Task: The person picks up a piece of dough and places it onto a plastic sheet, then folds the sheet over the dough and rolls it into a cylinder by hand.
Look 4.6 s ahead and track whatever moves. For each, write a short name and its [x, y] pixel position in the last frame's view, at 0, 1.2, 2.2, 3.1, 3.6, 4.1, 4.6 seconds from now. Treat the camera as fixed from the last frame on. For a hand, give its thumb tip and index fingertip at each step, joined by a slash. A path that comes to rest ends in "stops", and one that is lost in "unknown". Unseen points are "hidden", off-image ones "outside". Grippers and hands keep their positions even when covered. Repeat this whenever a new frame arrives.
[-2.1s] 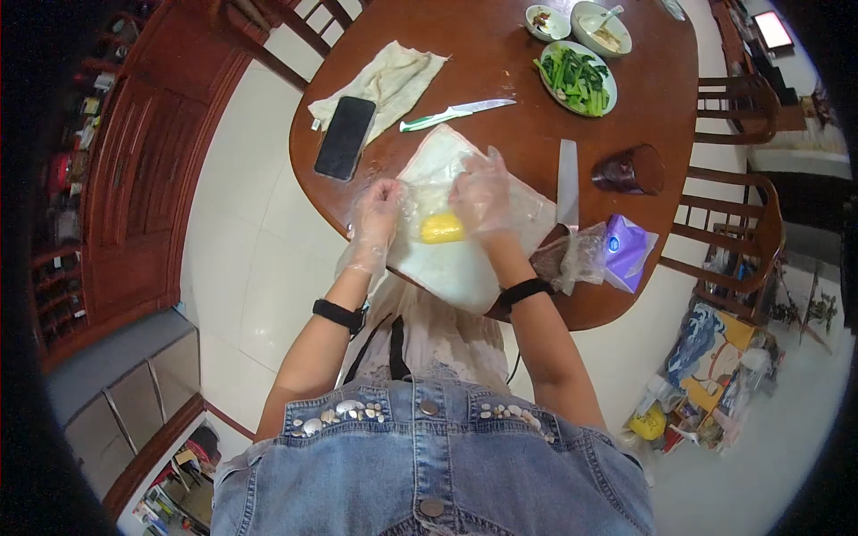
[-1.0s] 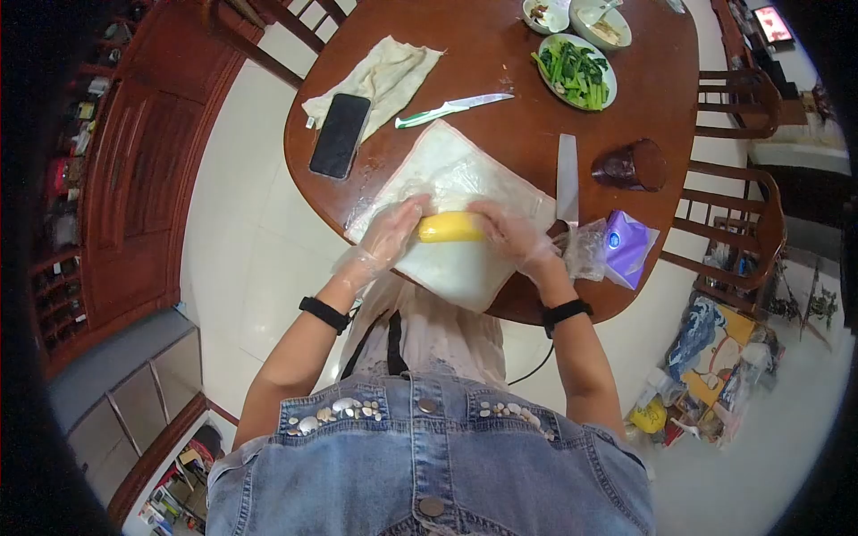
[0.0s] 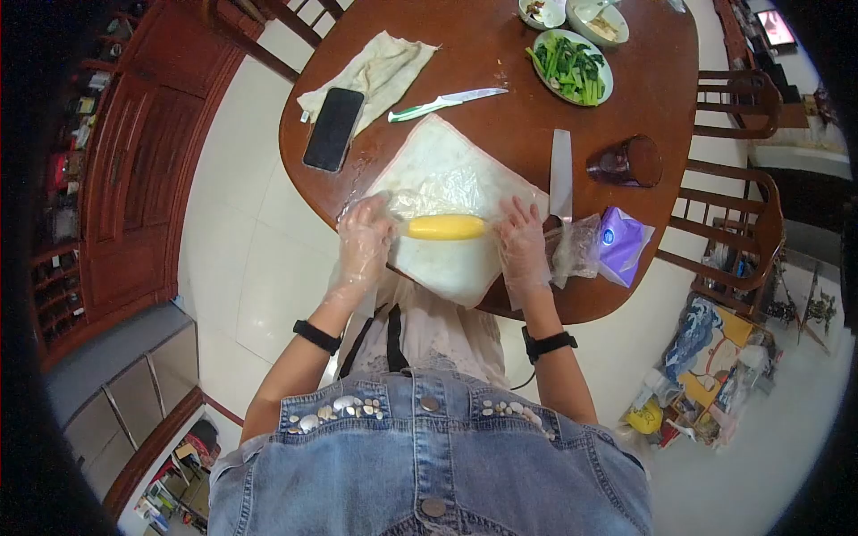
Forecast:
left hand: [390, 232]/[391, 227] [413, 243]/[405, 210] [409, 238]/[401, 209] [396, 222]/[393, 206] [416, 226]/[394, 194] [405, 230]/[405, 197] [397, 233]/[398, 226]
right hand: [497, 233]/[495, 224] [492, 251]/[501, 213] [483, 259]/[495, 223] [497, 227]/[493, 207] [471, 244]/[499, 199] [488, 239]/[492, 208] [492, 241]/[487, 226]

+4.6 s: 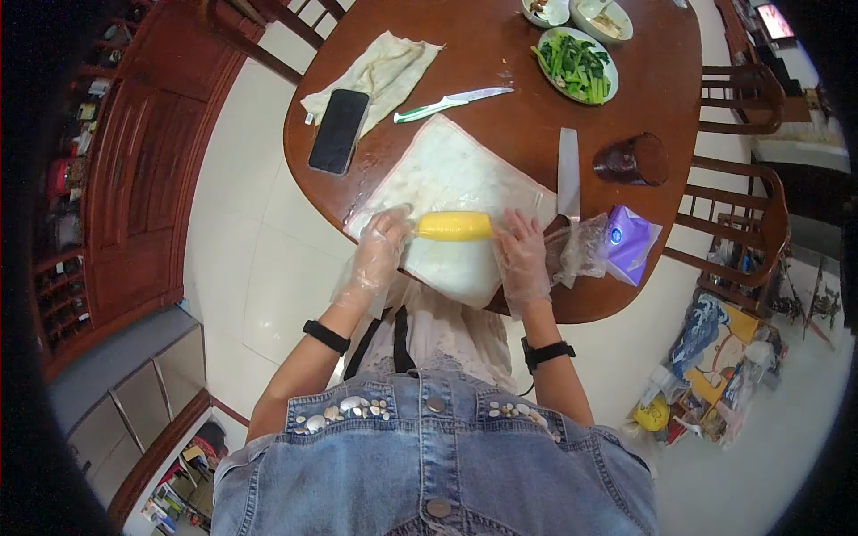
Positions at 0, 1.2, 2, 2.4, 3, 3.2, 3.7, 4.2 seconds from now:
yellow dough log: [454, 225] [459, 213] [445, 185] [451, 248] [450, 206] stops
clear plastic wrap sheet: [453, 213] [459, 208] [445, 185] [448, 248] [450, 206] stops
left hand: [405, 236]/[406, 228] [448, 210]/[447, 180] [438, 160]/[436, 125] [430, 319]/[446, 283] [413, 200]/[416, 180] [405, 224]/[406, 203] [411, 219]/[400, 200] [410, 237]/[409, 217]
right hand: [501, 241]/[496, 227] [469, 236]/[489, 188] [449, 161]/[459, 129] [467, 320]/[468, 287] [494, 204]/[487, 184] [479, 222]/[488, 195] [478, 220]/[492, 194] [414, 243]/[411, 207]

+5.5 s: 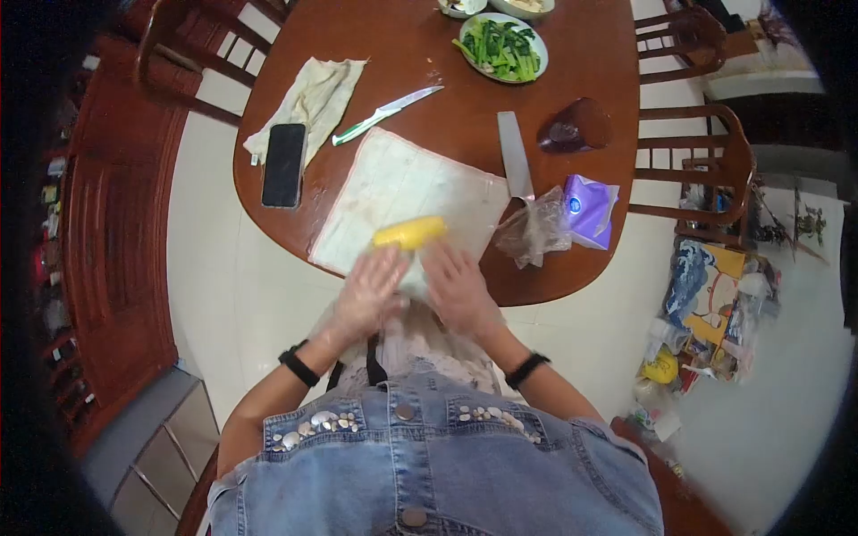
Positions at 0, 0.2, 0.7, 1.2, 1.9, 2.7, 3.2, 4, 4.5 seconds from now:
yellow dough log: [409, 233] [411, 256] [400, 203] [416, 262] [405, 213] [405, 212] [402, 211] [400, 212] [406, 222]
clear plastic wrap sheet: [409, 233] [411, 256] [400, 203] [416, 262] [405, 213] [405, 212] [402, 211] [400, 212] [406, 222]
left hand: [399, 294]/[400, 253] [408, 333]/[418, 294] [397, 217]/[387, 181] [407, 321]/[415, 287] [367, 223]/[356, 200] [404, 231]/[361, 202] [353, 241]/[349, 229] [348, 240]/[344, 214] [356, 236]/[353, 229]
right hand: [426, 292]/[425, 257] [428, 314]/[428, 280] [407, 215]/[407, 182] [423, 311]/[420, 279] [425, 217]/[428, 189] [421, 232]/[441, 190] [449, 214]/[446, 193] [445, 215]/[441, 192] [456, 223]/[455, 218]

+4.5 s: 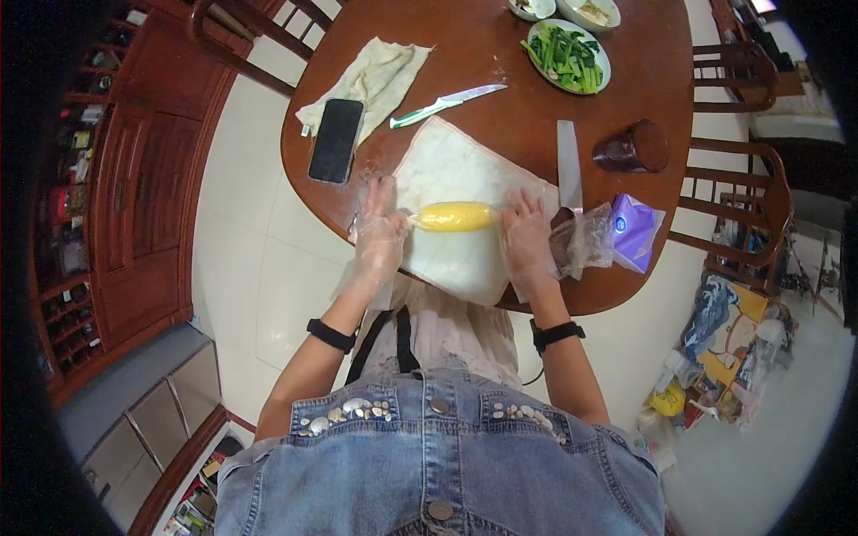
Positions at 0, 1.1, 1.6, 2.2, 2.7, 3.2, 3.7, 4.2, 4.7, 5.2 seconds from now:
yellow dough log: [454, 216] [454, 209] [449, 197] [453, 257] [449, 194] [451, 267] [448, 200] [447, 202] [446, 214] [444, 211]
clear plastic wrap sheet: [454, 216] [454, 209] [449, 197] [453, 257] [449, 194] [449, 267] [448, 200] [447, 202] [446, 214] [444, 211]
left hand: [402, 222]/[400, 214] [434, 222]/[412, 188] [444, 207]/[440, 172] [434, 319]/[449, 289] [434, 181]/[432, 157] [436, 331]/[454, 305] [402, 211]/[403, 182] [404, 213]/[407, 200] [403, 217]/[402, 215] [397, 207]/[393, 206]
right hand: [504, 224]/[503, 219] [469, 239]/[489, 193] [448, 212]/[457, 177] [471, 316]/[468, 285] [463, 178]/[470, 149] [462, 329]/[458, 301] [496, 207]/[500, 171] [493, 211]/[486, 191] [498, 212]/[496, 203] [493, 212]/[488, 199]

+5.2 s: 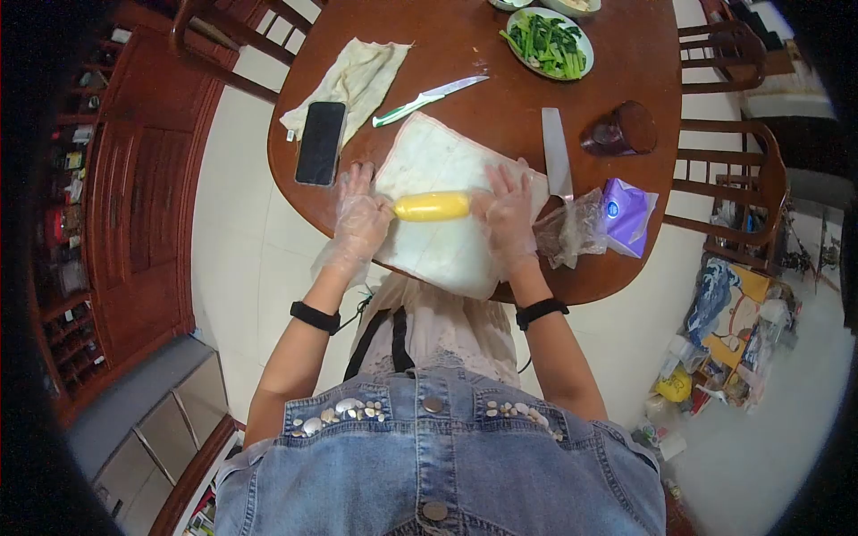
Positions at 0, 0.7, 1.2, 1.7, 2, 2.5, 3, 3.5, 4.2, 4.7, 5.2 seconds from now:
yellow dough log: [432, 206] [431, 194] [430, 194] [431, 179] [436, 205] [435, 256] [438, 226] [435, 234] [429, 203] [434, 205] [430, 196]
clear plastic wrap sheet: [432, 206] [431, 194] [430, 194] [431, 179] [436, 205] [435, 256] [438, 226] [435, 234] [429, 203] [434, 205] [430, 196]
left hand: [385, 205]/[381, 205] [402, 226]/[382, 173] [414, 228]/[380, 180] [425, 168]/[423, 142] [435, 217]/[433, 186] [429, 269]/[426, 229] [394, 246]/[396, 228] [389, 246]/[386, 245] [382, 215]/[380, 216] [392, 230]/[392, 203] [380, 217]/[380, 205]
right hand: [481, 205]/[476, 192] [463, 217]/[470, 174] [456, 224]/[474, 175] [434, 186]/[437, 157] [438, 218]/[439, 189] [429, 275]/[425, 244] [394, 250]/[398, 221] [453, 255]/[467, 216] [409, 223]/[416, 185] [415, 261]/[415, 219] [462, 214]/[473, 178]

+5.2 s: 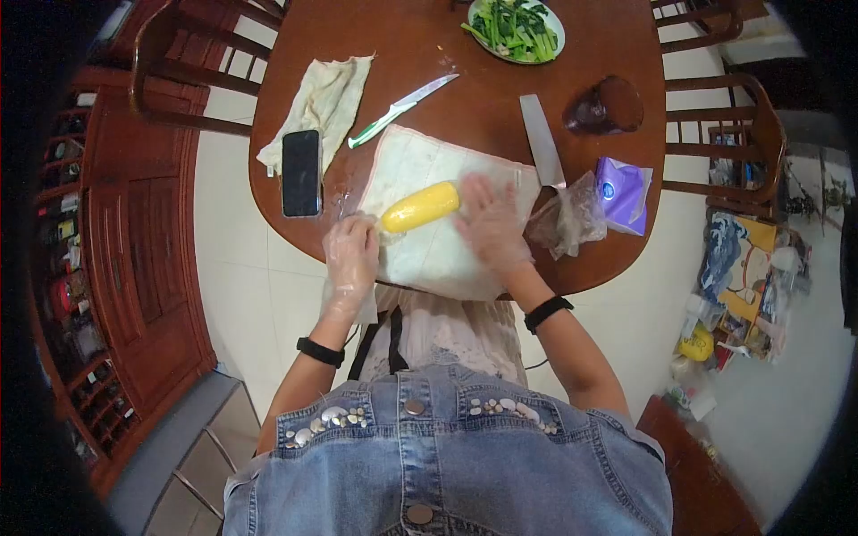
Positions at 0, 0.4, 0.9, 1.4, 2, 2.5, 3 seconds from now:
yellow dough log: [420, 208] [421, 206] [423, 217] [429, 216] [430, 229] [435, 258] [427, 217]
clear plastic wrap sheet: [420, 208] [421, 206] [423, 217] [429, 216] [430, 229] [435, 258] [427, 217]
left hand: [374, 238]/[371, 226] [383, 236]/[382, 215] [386, 241]/[385, 234] [384, 245]/[384, 230] [429, 241]/[420, 206] [433, 266]/[415, 232] [405, 257]/[389, 220]
right hand: [455, 220]/[461, 182] [462, 196]/[458, 185] [446, 231]/[436, 203] [462, 226]/[475, 183] [441, 249]/[436, 217] [443, 270]/[435, 237] [474, 210]/[457, 184]

